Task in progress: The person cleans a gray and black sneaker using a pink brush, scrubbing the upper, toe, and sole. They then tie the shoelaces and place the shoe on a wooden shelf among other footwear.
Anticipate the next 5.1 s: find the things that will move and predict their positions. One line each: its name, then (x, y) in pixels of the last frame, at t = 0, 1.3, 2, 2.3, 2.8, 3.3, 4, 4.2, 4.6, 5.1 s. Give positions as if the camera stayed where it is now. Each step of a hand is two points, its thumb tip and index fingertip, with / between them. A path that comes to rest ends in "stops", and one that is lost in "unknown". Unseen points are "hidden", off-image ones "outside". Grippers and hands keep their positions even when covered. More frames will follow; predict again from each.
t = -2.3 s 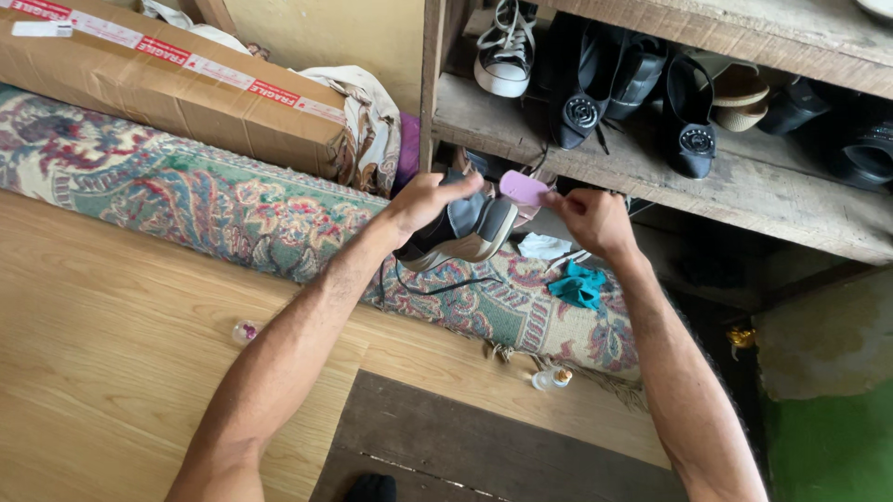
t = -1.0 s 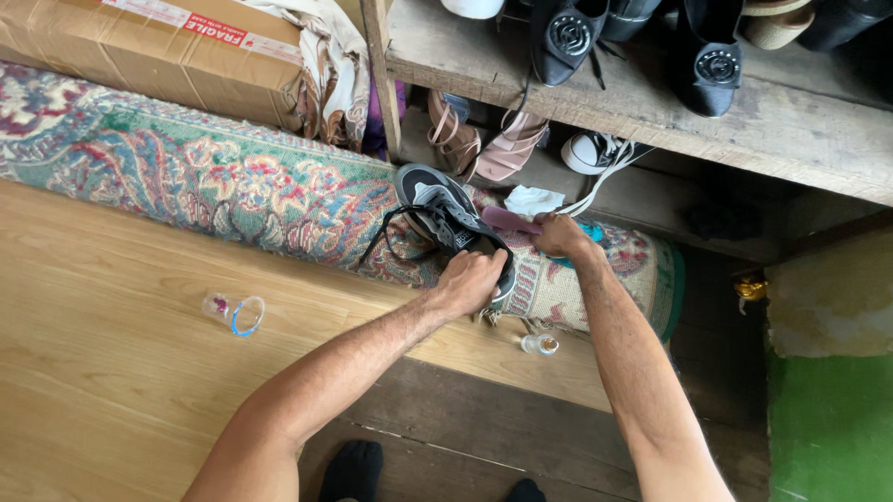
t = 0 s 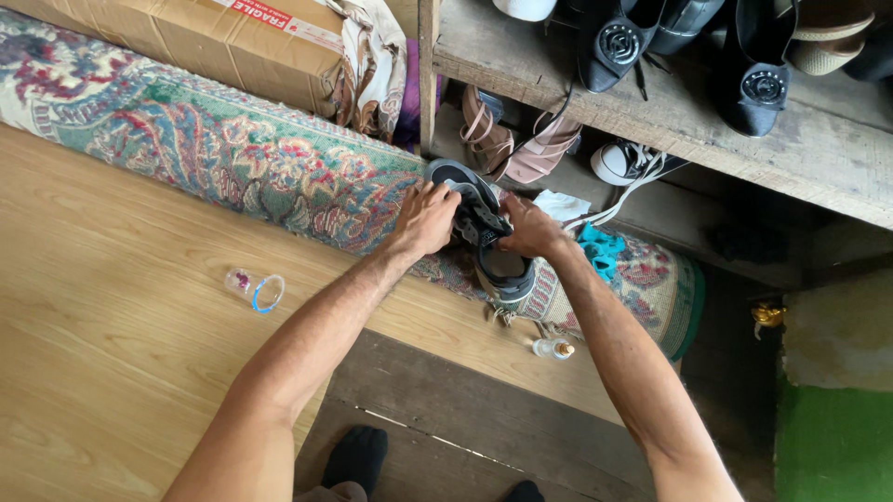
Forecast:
gray and black sneaker: (483, 230) (468, 238) (468, 234) stops
black shoelace: (472, 218) (463, 185) (449, 247) (446, 257) (454, 228) (464, 221) stops
left hand: (444, 220)/(453, 195) (467, 177)/(450, 191) (428, 270)/(439, 262) (425, 268)/(428, 263) (465, 249)/(442, 213) (463, 244)/(445, 212) (464, 231)/(447, 198) (464, 234)/(448, 186) (449, 243)/(452, 190) (451, 241)/(471, 197)
right hand: (497, 243)/(503, 208) (483, 236)/(498, 218) (479, 220)/(466, 196) (473, 218)/(463, 190) (468, 229)/(458, 216) (481, 230)/(473, 221) (485, 259)/(477, 253) (481, 247)/(484, 233) (478, 233)/(490, 215) (490, 230)/(491, 213)

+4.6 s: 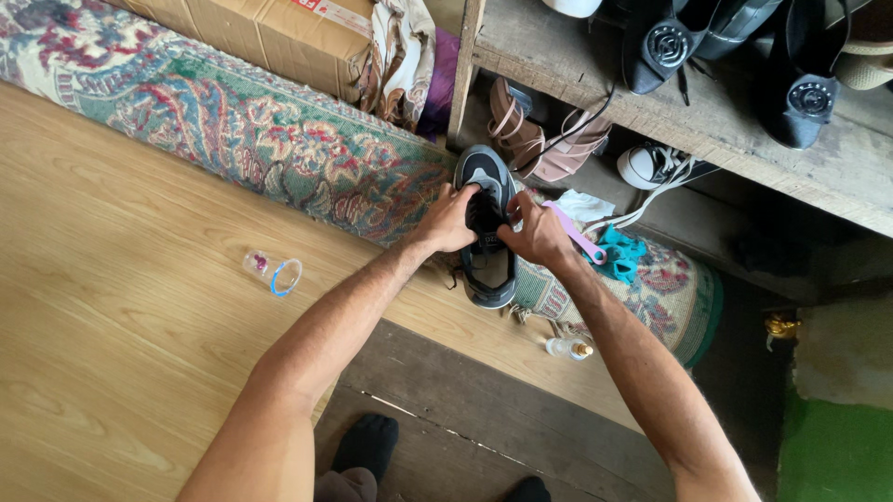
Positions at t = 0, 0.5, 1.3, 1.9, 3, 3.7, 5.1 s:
gray and black sneaker: (486, 227) (487, 228) (489, 232) (486, 230) (493, 249) stops
black shoelace: (484, 213) (487, 214) (486, 194) (471, 178) (504, 105) (534, 77) (599, 128)
left hand: (470, 239)/(476, 185) (471, 237)/(496, 193) (501, 149)/(499, 157) (483, 132)/(490, 125) (540, 117)/(553, 116) (493, 46)/(514, 35) (564, 123)/(586, 144)
right hand: (501, 231)/(514, 213) (513, 228)/(515, 210) (509, 225)/(508, 200) (513, 220)/(505, 198) (518, 136)/(514, 142) (569, 90)/(555, 92) (680, 64)/(639, 72)

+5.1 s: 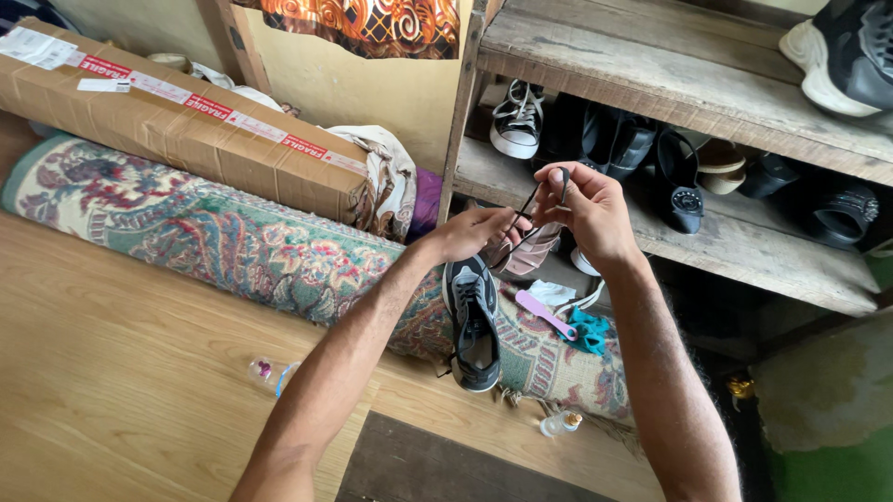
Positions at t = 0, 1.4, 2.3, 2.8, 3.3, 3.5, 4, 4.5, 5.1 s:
black shoelace: (527, 212) (571, 216) (531, 236) (505, 256) (483, 267) (474, 284) (462, 300) (469, 302) (482, 305)
left hand: (509, 214)/(524, 229) (562, 214)/(561, 220) (525, 236)/(518, 231) (505, 257)/(500, 251) (476, 264)/(472, 266) (469, 277)/(460, 275) (465, 286)/(458, 286) (470, 296)/(462, 298) (479, 300)/(474, 304)
right hand: (556, 173)/(539, 179) (591, 216)/(582, 210) (541, 244)/(538, 250) (513, 262)/(512, 262) (494, 279)/(493, 276) (487, 292)/(490, 295) (473, 312)/(485, 309) (483, 305)/(488, 309) (489, 305)/(488, 311)

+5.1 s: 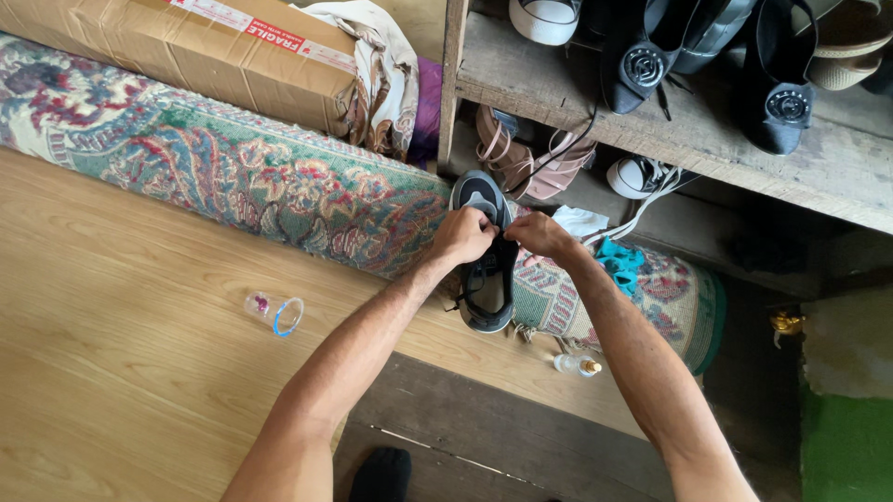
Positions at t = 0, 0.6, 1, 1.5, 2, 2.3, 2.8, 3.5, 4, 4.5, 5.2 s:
black shoelace: (498, 233) (499, 233) (512, 226) (547, 208) (565, 189) (571, 204) (576, 202) (552, 213) (528, 237) (532, 238) (537, 236)
left hand: (495, 229)/(489, 232) (495, 236)/(487, 236) (499, 210)/(491, 209) (516, 233)/(510, 227) (551, 210)/(551, 210) (584, 197)/(583, 200) (589, 195)/(591, 195) (500, 240)/(493, 237) (464, 274)/(469, 267) (470, 271)/(464, 270) (467, 266)/(483, 257)
right hand: (507, 233)/(506, 237) (511, 238)/(509, 238) (537, 212)/(534, 218) (596, 185)/(587, 190) (608, 179)/(599, 181) (560, 227)/(558, 215) (574, 200)/(567, 206) (614, 172)/(597, 188) (569, 209)/(559, 205) (553, 217)/(546, 215) (553, 223)/(546, 221)

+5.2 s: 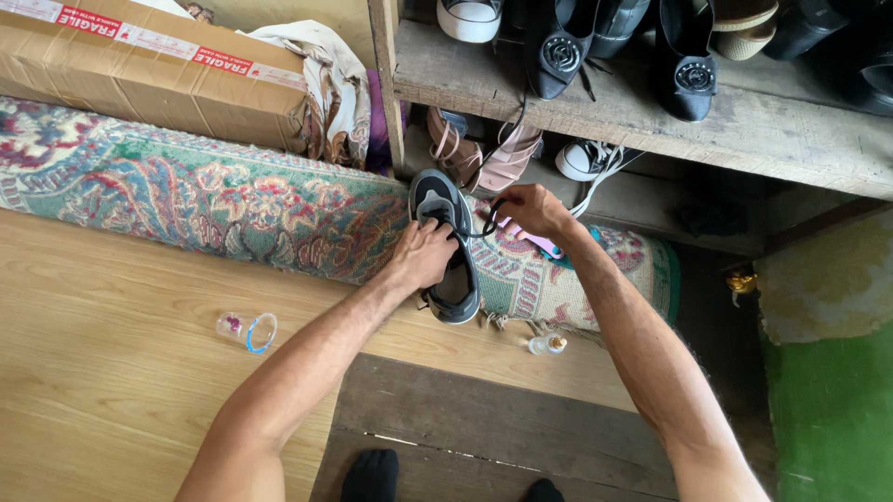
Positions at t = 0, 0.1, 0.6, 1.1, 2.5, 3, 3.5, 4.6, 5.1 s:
black shoelace: (490, 223) (490, 223) (480, 225) (516, 216) (457, 200) (452, 195) (456, 189) (459, 204) (449, 222)
left hand: (430, 261)/(444, 250) (436, 255)/(452, 237) (451, 207)/(451, 203) (509, 213)/(520, 205) (436, 230)/(425, 242) (424, 220)/(408, 238) (420, 202)/(412, 219) (433, 243)/(430, 234) (451, 226)/(445, 223)
right hand: (501, 208)/(496, 208) (500, 208)/(494, 208) (492, 209)/(486, 210) (507, 192)/(507, 194) (481, 184)/(485, 177) (481, 183)/(485, 181) (491, 175)/(505, 185) (492, 187)/(509, 193) (445, 239)/(448, 239)

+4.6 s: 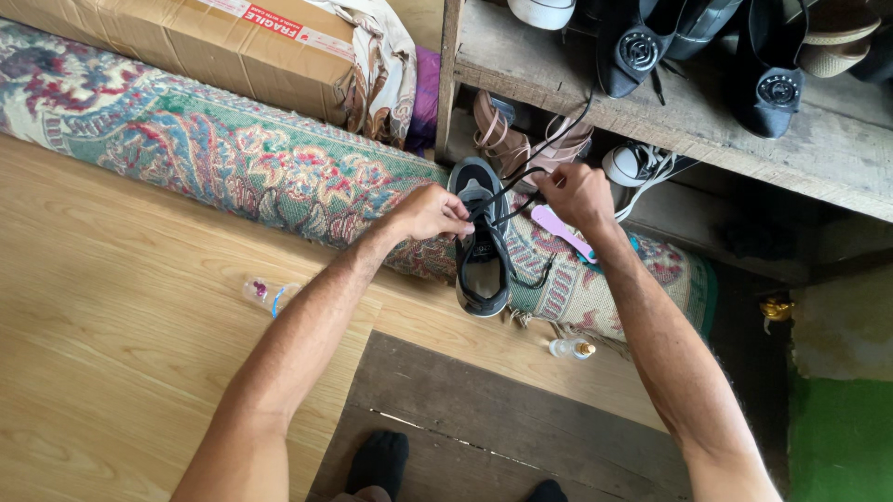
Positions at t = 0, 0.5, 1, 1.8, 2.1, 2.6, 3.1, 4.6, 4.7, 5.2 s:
black shoelace: (500, 194) (487, 212) (482, 214) (471, 224) (466, 227) (464, 230) (464, 230) (411, 229) (406, 230) (412, 245)
left hand: (468, 231)/(465, 222) (489, 216)/(482, 212) (482, 221)/(468, 214) (462, 243)/(463, 224) (455, 238)/(463, 225) (455, 239)/(464, 227) (456, 240)/(464, 229) (356, 226)/(359, 208) (341, 229)/(342, 211) (358, 239)/(358, 222)
right hand: (537, 180)/(553, 189) (482, 229)/(484, 230) (487, 219)/(487, 216) (476, 231)/(477, 226) (471, 231)/(476, 226) (469, 236)/(474, 233) (466, 236)/(473, 232) (486, 201)/(482, 211) (484, 208)/(484, 219) (489, 218)/(489, 215)

